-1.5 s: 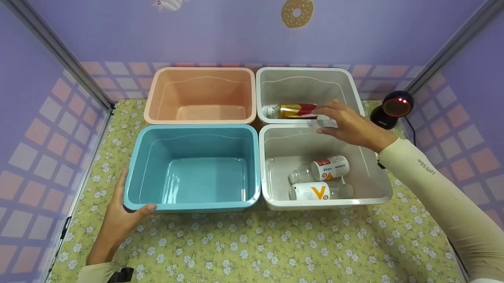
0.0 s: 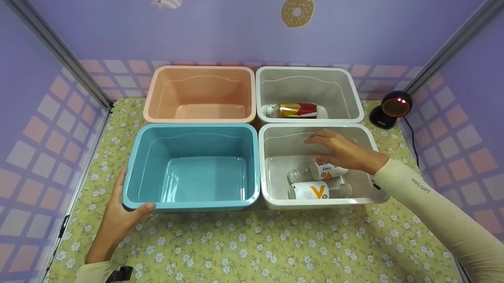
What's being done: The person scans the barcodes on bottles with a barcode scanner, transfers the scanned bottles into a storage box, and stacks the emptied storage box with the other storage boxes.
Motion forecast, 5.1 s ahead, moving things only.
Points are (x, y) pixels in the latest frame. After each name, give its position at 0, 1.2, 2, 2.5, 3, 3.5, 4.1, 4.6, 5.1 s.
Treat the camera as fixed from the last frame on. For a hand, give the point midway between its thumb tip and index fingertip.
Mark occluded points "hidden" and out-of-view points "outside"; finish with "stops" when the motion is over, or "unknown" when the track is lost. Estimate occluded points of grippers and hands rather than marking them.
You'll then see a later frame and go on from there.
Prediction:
clear bottle with white and orange label: (319, 169) (319, 169) (317, 167) (318, 167) (318, 168) (317, 166) (319, 159) (321, 157) (325, 153)
right hand: (306, 149) (307, 168) (310, 165) (311, 166) (311, 166) (310, 164) (310, 156) (313, 154) (317, 150)

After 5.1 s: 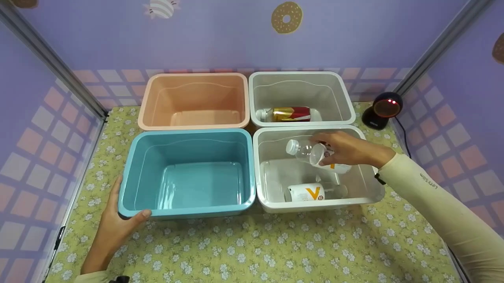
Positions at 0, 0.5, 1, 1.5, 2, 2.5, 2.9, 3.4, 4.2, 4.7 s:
clear bottle with white and orange label: (318, 155) (322, 153) (328, 148) (334, 144) (343, 137) (353, 130) (361, 125) (367, 115) (382, 113) (389, 114)
right hand: (311, 152) (314, 147) (320, 142) (327, 136) (338, 128) (349, 123) (359, 118) (368, 109) (385, 106) (390, 108)

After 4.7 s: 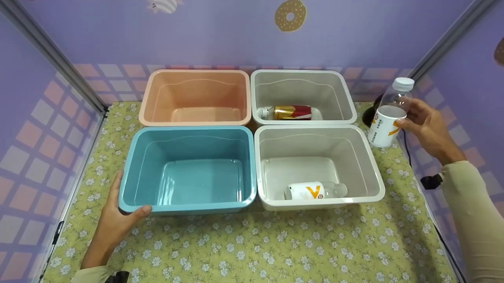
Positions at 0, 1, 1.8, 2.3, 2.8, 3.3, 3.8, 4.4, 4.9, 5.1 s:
clear bottle with white and orange label: (391, 114) (392, 119) (393, 122) (390, 118) (387, 114) (382, 112) (377, 110) (368, 111) (360, 112) (355, 111)
right hand: (392, 109) (392, 115) (393, 119) (391, 115) (386, 111) (381, 108) (377, 105) (367, 105) (358, 107) (354, 108)

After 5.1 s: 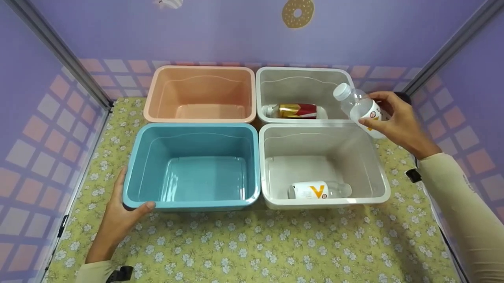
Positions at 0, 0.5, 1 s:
clear bottle with white and orange label: (361, 111) (350, 107) (337, 103)
right hand: (361, 107) (349, 104) (335, 101)

